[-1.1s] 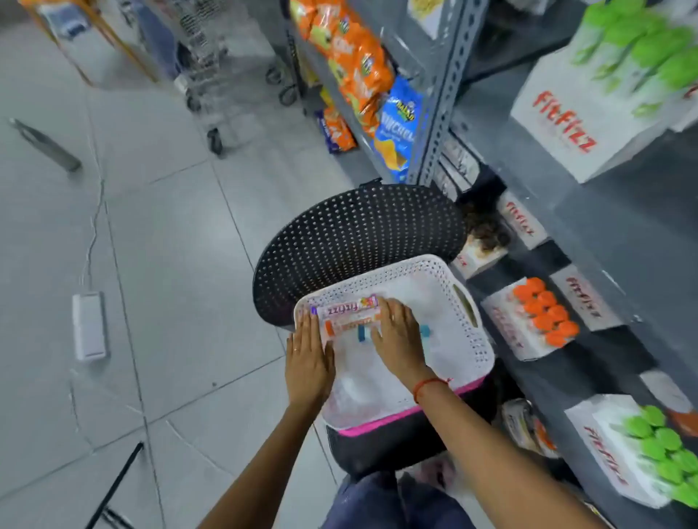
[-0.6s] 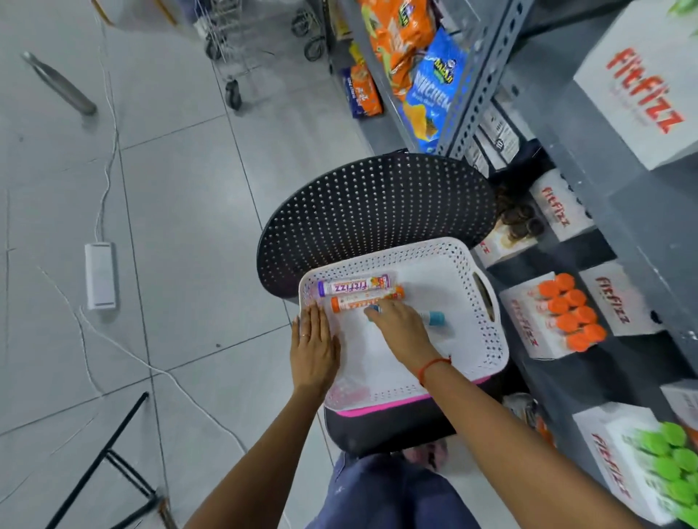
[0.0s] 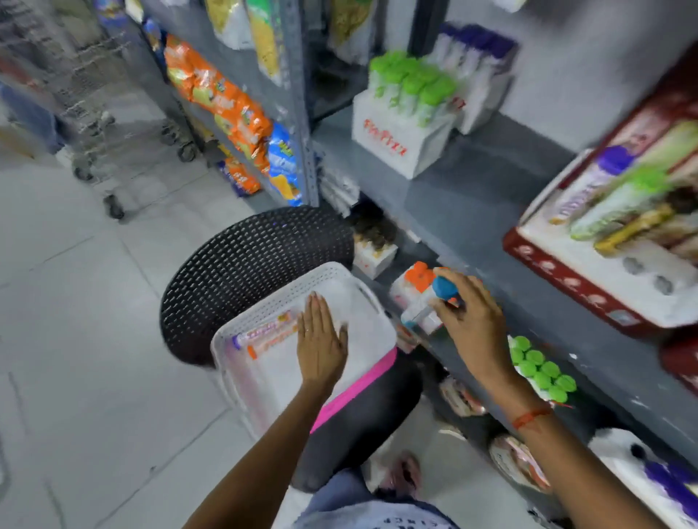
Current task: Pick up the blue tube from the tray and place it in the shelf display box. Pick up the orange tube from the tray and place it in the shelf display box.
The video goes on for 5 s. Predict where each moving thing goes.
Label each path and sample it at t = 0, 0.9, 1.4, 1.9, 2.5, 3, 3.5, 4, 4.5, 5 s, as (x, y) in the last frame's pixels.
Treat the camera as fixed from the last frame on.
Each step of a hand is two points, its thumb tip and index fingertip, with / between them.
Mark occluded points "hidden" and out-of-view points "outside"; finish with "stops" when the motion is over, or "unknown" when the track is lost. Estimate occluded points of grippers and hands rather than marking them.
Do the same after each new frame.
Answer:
blue-capped tube: (429, 302) outside outside outside (695, 245) stops
orange-capped tube: (275, 339) (275, 339) (275, 339) (275, 339) (275, 339) (275, 339) (280, 335) (297, 334) (368, 312) (621, 315)
left hand: (343, 324)/(320, 302) (548, 306)/(516, 260) (545, 309)/(518, 260) (539, 312)/(520, 263) (540, 314)/(520, 263) (468, 298)/(447, 259) (251, 383)/(227, 362) (248, 383)/(221, 364) (316, 325)/(297, 300) (515, 308)/(506, 265)
right hand: (435, 304)/(437, 272) outside outside outside outside (505, 249)/(519, 228) (275, 348)/(269, 340) (270, 360)/(263, 357) (372, 317)/(363, 313) (660, 324)/(680, 296)

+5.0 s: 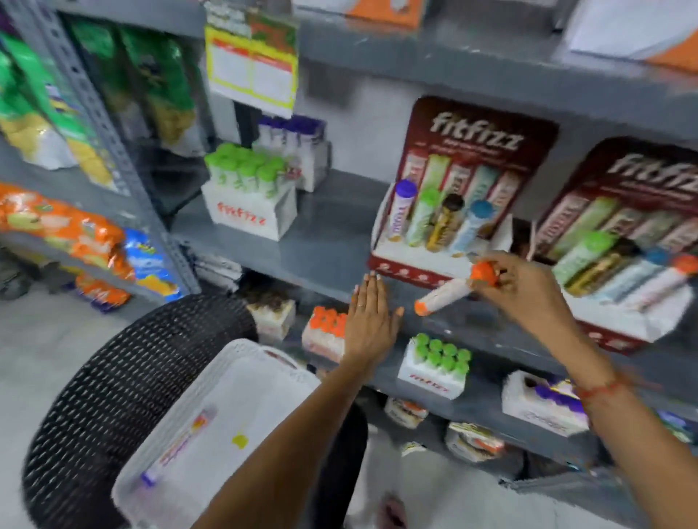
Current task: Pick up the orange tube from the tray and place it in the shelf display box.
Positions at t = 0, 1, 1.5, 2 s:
orange-capped tube: (455, 289) (508, 233) (498, 231) (496, 234)
left hand: (396, 313)/(376, 283) (411, 313)/(386, 280) stops
right hand: (472, 286)/(473, 263) (525, 227)/(519, 206) (518, 212)/(505, 208) (515, 210)/(492, 170)

